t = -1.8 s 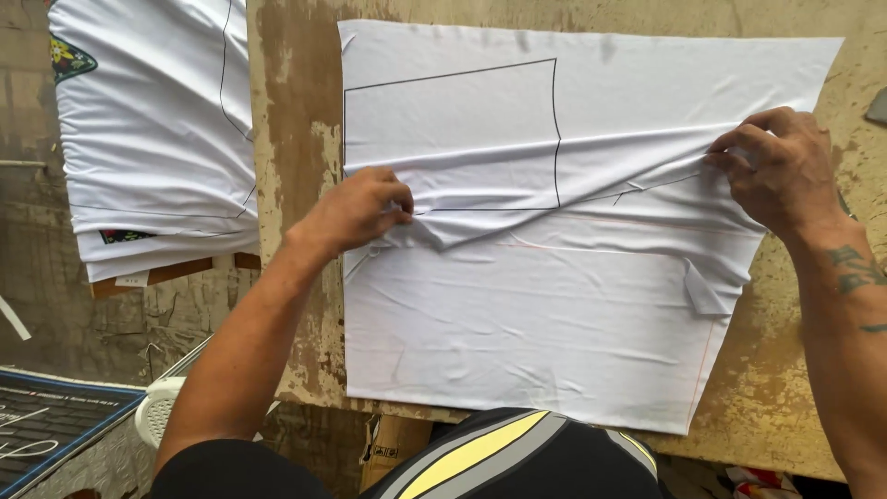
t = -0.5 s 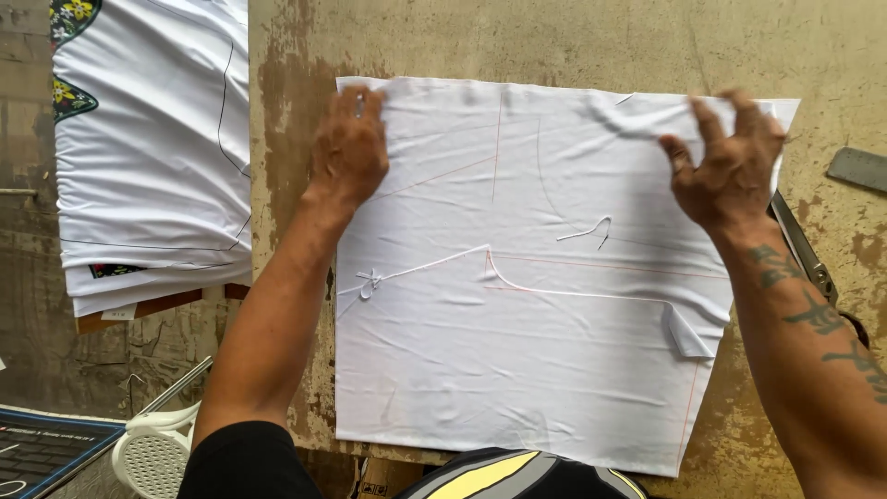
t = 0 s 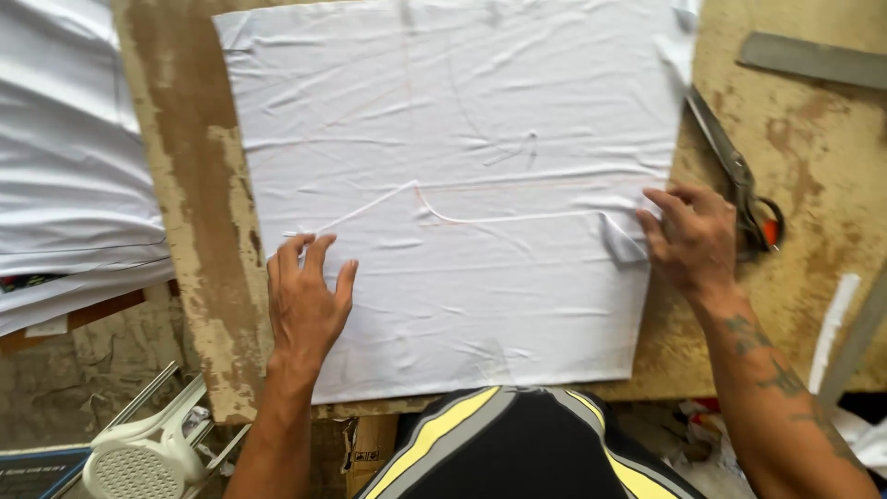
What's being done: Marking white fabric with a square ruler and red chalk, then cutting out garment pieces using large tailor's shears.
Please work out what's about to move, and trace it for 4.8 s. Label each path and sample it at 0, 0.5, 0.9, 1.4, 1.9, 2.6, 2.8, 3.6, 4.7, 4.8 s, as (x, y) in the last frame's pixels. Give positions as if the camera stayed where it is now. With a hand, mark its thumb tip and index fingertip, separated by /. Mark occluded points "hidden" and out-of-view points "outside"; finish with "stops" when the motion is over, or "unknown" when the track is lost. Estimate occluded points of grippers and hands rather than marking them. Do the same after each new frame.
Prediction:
large metal tailor's shears: (735, 169) (735, 169) (735, 169) (735, 169) (816, 168) (830, 227) stops
red tailor's chalk: (771, 231) (771, 231) (771, 231) (771, 231) (771, 231) (768, 199) (732, 171) (562, 182) (507, 199) (496, 198)
left hand: (348, 259)/(329, 228) (429, 367)/(399, 335) (475, 391)/(425, 362) (607, 338)/(597, 309) (637, 335)/(632, 303) (455, 235)/(447, 217) (370, 244)/(352, 224) (532, 266)/(532, 244) (600, 227)/(585, 197) (595, 225)/(583, 198)
right hand: (654, 203)/(660, 184) (688, 238)/(709, 215) (620, 309)/(627, 283) (792, 195)/(804, 177) (802, 197)/(820, 186) (781, 202)/(771, 194) (748, 173)/(744, 162) (571, 185)/(570, 172) (512, 201)/(519, 193) (502, 198)/(508, 190)

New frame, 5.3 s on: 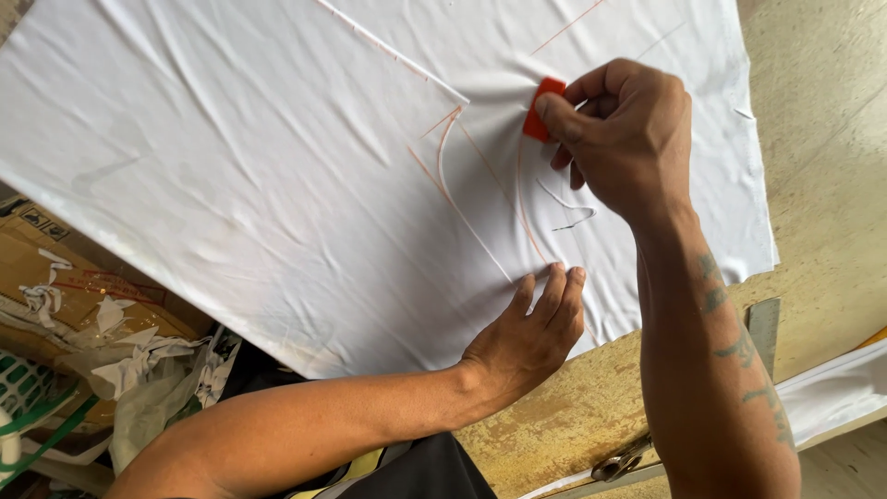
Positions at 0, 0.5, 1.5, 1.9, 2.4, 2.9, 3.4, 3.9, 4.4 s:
red tailor's chalk: (543, 108) outside (570, 263) (555, 253) (543, 164) (528, 172) (528, 161) (548, 108) outside
left hand: (554, 324)/(574, 295) (550, 324)/(572, 293) (581, 368)/(595, 345) (572, 360)/(587, 334) (578, 353)/(598, 330) (555, 326)/(581, 297) (526, 294)/(560, 254) stops
right hand: (540, 100)/(560, 117) outside (571, 290)/(578, 279) (555, 276)/(563, 268) (536, 183)/(552, 185) (527, 180)/(544, 182) (526, 166)/(543, 170) (546, 98)/(564, 112) outside

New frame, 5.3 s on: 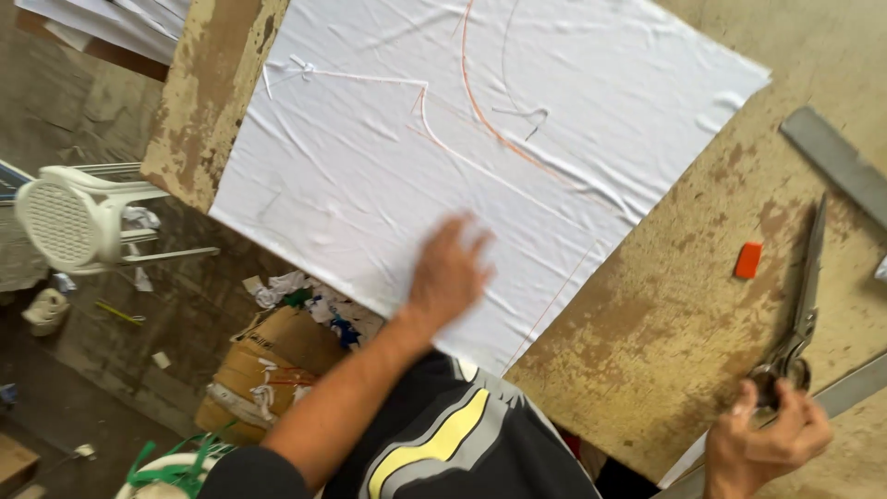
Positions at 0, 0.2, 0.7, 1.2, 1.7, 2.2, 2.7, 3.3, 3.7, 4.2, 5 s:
large metal tailor's shears: (804, 326) (802, 330) (853, 363) (732, 271) (702, 258) (657, 236) (622, 215) (591, 197) (558, 192) (525, 192) (470, 169)
left hand: (485, 264)/(485, 228) (379, 149)/(378, 118) (483, 290)/(487, 255) (519, 338)/(527, 282) (518, 336)/(525, 278) (518, 335)/(523, 279) (492, 315)/(518, 279) (485, 318)/(517, 277) (500, 321)/(517, 275) (503, 334)/(502, 274) (392, 177)/(399, 153)
right hand: (751, 383)/(781, 384) (761, 383)/(788, 362) (827, 436)/(850, 379) (793, 332)/(748, 275) (756, 313)/(716, 268) (703, 297)/(679, 239) (662, 279)/(649, 216) (624, 263)/(619, 198) (581, 260)/(587, 194) (530, 259)/(552, 200) (452, 240)/(494, 199)

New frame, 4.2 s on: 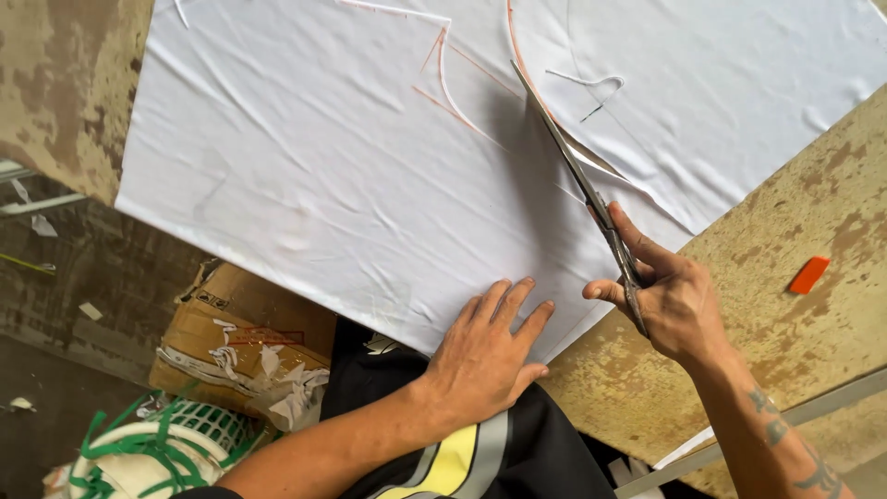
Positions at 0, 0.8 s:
large metal tailor's shears: (596, 208) (526, 186)
left hand: (543, 368)/(548, 302) (411, 180)/(422, 145)
right hand: (589, 290)/(614, 205) (487, 259)/(538, 199)

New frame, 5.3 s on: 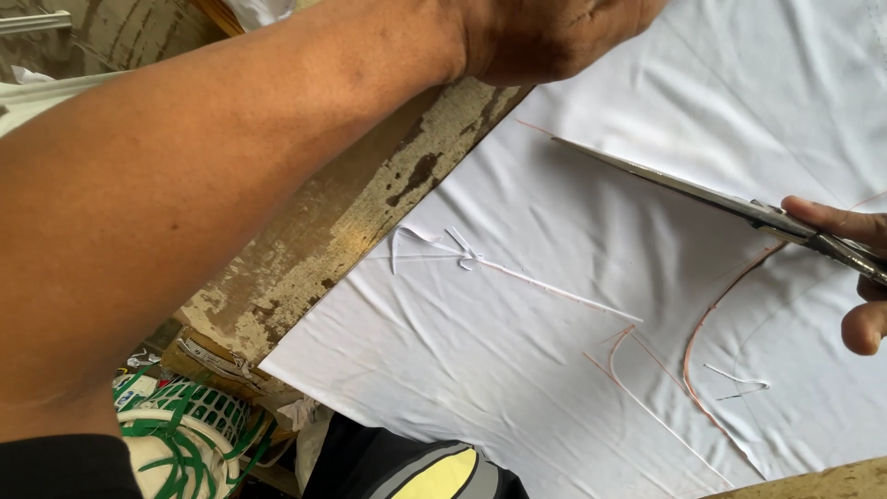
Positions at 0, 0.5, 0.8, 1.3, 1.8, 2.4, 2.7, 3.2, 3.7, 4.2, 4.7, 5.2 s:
large metal tailor's shears: hidden (705, 210) (591, 340) outside outside outside outside outside outside outside outside outside
large white fabric offcut: (776, 125) (776, 125) (776, 125) (818, 342) outside outside stops

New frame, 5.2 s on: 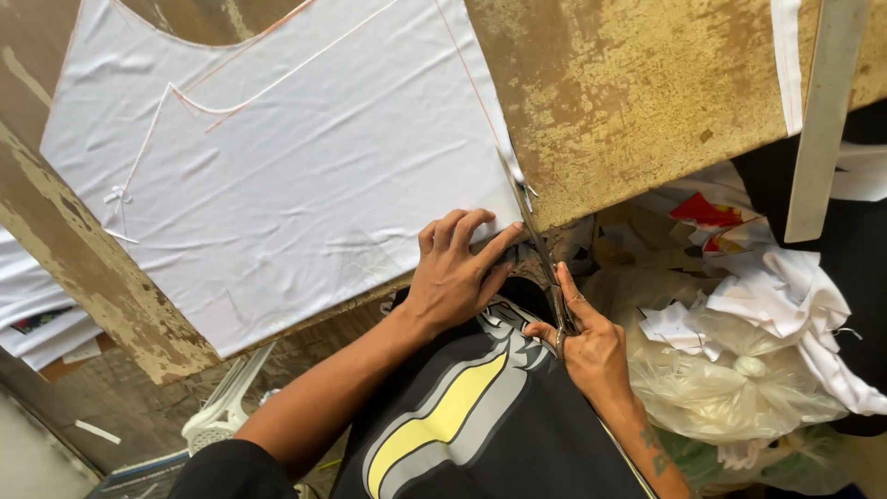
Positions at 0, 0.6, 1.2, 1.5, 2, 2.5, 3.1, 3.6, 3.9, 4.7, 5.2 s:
white fabric garment piece: (284, 166) (284, 166) (284, 166) (284, 166) (284, 166) (284, 166) (284, 166) (284, 166) (341, 184) (341, 113) (293, 87)
large metal tailor's shears: (543, 256) (539, 219) (528, 190) (513, 153) (536, 145) (721, 47) (718, 59) stops
thin white fabric strip: (518, 173) (518, 173) (518, 173) (518, 173) (521, 14) outside stops
left hand: (508, 263)/(520, 226) (415, 75)/(368, 14) (411, 75)/(361, 9) (412, 74)/(361, 8) (417, 77)/(367, 8) (436, 26)/outside (264, 292)/(228, 277) (35, 198)/outside (263, 349)/(260, 346) (251, 217)/(199, 175) (142, 188)/(81, 146)
right hand: (523, 330)/(561, 265) (540, 285)/(556, 240) (520, 259)/(543, 196) (491, 214)/(526, 162) (533, 153)/(535, 119) (675, 143)/(735, 52) (490, 242)/(519, 186) (490, 225)/(503, 173) (535, 236)/(530, 227) (511, 40)/(552, 32) (229, 144)/(272, 89)

